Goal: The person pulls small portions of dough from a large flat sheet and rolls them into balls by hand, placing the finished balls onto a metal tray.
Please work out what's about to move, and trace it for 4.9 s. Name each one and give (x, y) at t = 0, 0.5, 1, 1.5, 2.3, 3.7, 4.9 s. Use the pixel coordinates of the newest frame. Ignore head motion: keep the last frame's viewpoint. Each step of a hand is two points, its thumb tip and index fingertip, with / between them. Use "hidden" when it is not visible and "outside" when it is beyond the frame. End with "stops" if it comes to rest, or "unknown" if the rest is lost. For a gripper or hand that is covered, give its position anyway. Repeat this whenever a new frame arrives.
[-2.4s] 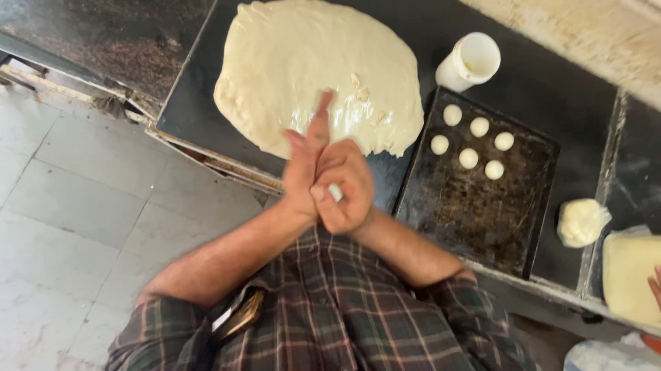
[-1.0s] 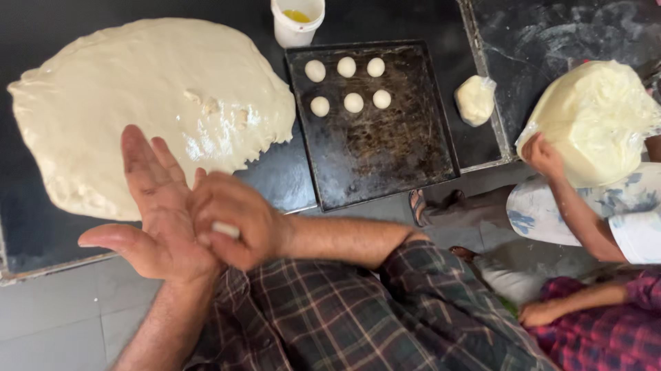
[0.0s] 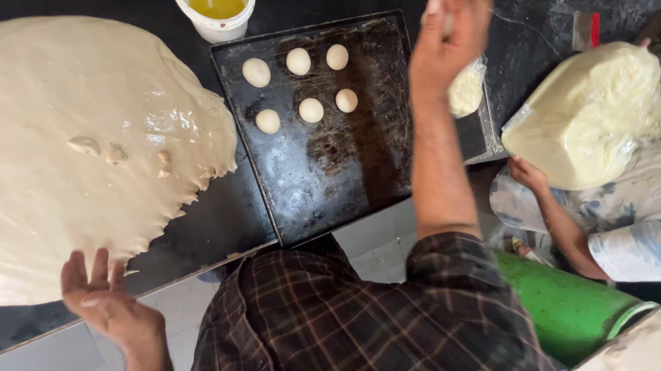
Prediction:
small white dough ball: (447, 25) (356, 47) (321, 99) stops
left hand: (83, 296)/(72, 267) (40, 335)/(29, 306) outside/(10, 356) outside outside outside/(49, 352) outside/(58, 332)
right hand: (433, 6)/(434, 4) (354, 48)/(366, 20) (173, 221)/(161, 212) (175, 206)/(170, 201) (170, 228)/(164, 225) (190, 243)/(193, 238) (190, 262)/(187, 255)

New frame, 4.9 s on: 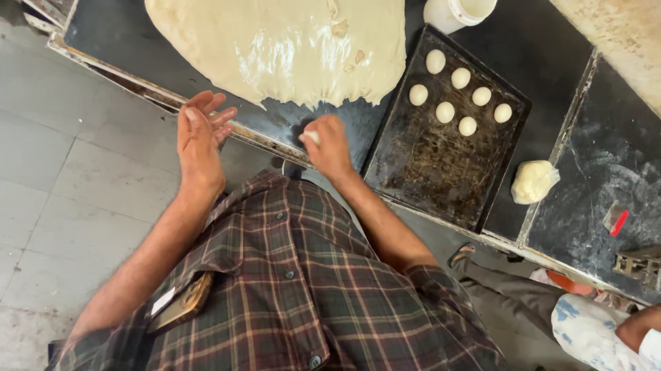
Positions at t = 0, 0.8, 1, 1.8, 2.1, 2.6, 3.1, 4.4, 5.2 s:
small white dough ball: (311, 137) (343, 136) (343, 136) (313, 141) (301, 143) (325, 147) (329, 170) (338, 175) (382, 152)
left hand: (187, 113)/(204, 98) (164, 108)/(183, 89) (138, 117)/(158, 102) (171, 114)/(190, 101) (210, 93)/(244, 84) (275, 90)/(329, 67) (275, 86)/(332, 58) (293, 96)/(348, 54) (305, 104)/(370, 67)
right hand: (306, 144)/(312, 136) (323, 87)/(362, 55) (355, 101)/(365, 97) (320, 114)/(327, 116) (291, 145)/(294, 141) (303, 138)/(309, 137) (316, 138)/(318, 139) (320, 156)/(329, 149) (348, 145)/(362, 135)

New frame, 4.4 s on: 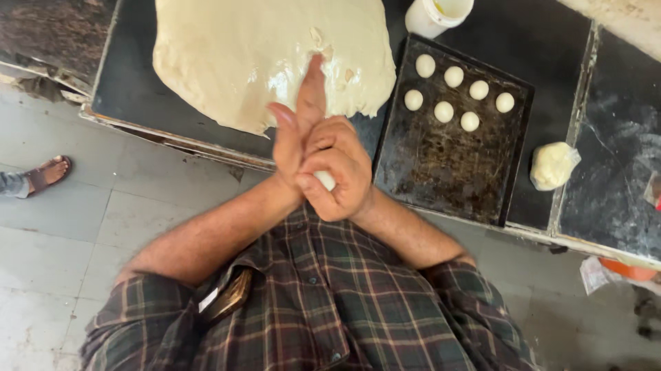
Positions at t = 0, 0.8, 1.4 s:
small white dough ball: (324, 180) (359, 153) (591, 133)
left hand: (273, 118)/(320, 73) (284, 123)/(342, 80) (290, 122)/(267, 90)
right hand: (307, 166)/(314, 159) (331, 153)/(341, 141) (592, 123)/(587, 125)

